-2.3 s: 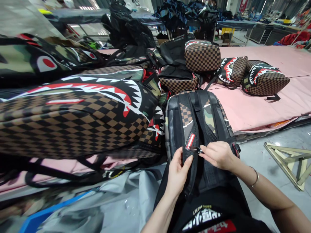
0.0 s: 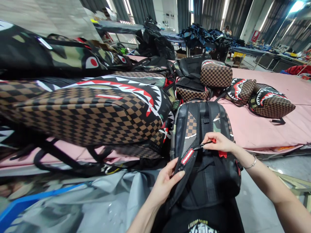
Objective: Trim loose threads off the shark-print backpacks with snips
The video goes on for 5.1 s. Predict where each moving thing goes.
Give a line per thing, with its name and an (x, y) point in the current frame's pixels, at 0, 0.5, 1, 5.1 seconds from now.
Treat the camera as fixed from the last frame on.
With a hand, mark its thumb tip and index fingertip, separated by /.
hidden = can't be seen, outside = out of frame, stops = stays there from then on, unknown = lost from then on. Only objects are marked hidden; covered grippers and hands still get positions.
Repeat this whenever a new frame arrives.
left hand: (184, 172)/(183, 158) (187, 172)/(187, 158) (188, 173)/(187, 159) (161, 165)/(163, 162)

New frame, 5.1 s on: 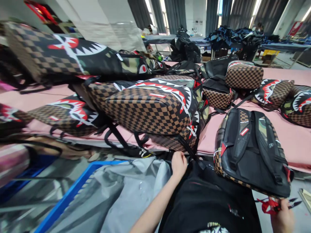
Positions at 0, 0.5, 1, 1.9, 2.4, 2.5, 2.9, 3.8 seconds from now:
thread snips with red ribbon: hidden hidden (280, 177) (257, 194) (254, 183) (253, 180) (252, 173) hidden
left hand: (184, 157)/(186, 155) (207, 168)/(212, 155) (205, 165)/(210, 158) (207, 168)/(210, 160) (214, 173)/(217, 161) (213, 173)/(217, 161) (212, 172)/(217, 162) (212, 164)/(218, 160)

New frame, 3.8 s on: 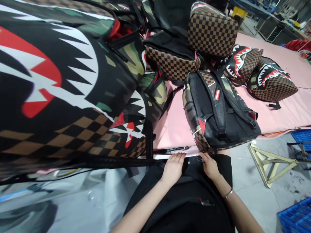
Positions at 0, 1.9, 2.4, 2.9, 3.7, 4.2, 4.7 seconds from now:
black smartphone: hidden hidden hidden (192, 168) (197, 171) (193, 175) (194, 165)

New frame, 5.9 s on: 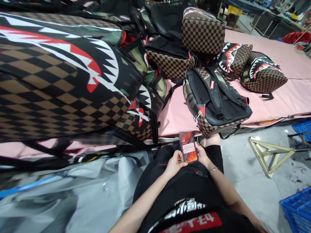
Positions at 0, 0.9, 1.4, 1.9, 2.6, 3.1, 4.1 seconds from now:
left hand: (187, 165)/(181, 158) (188, 165)/(184, 156) (187, 164)/(184, 155) (189, 163)/(184, 153) (189, 163)/(184, 153) (186, 156)/(184, 157) (167, 142)/(167, 144)

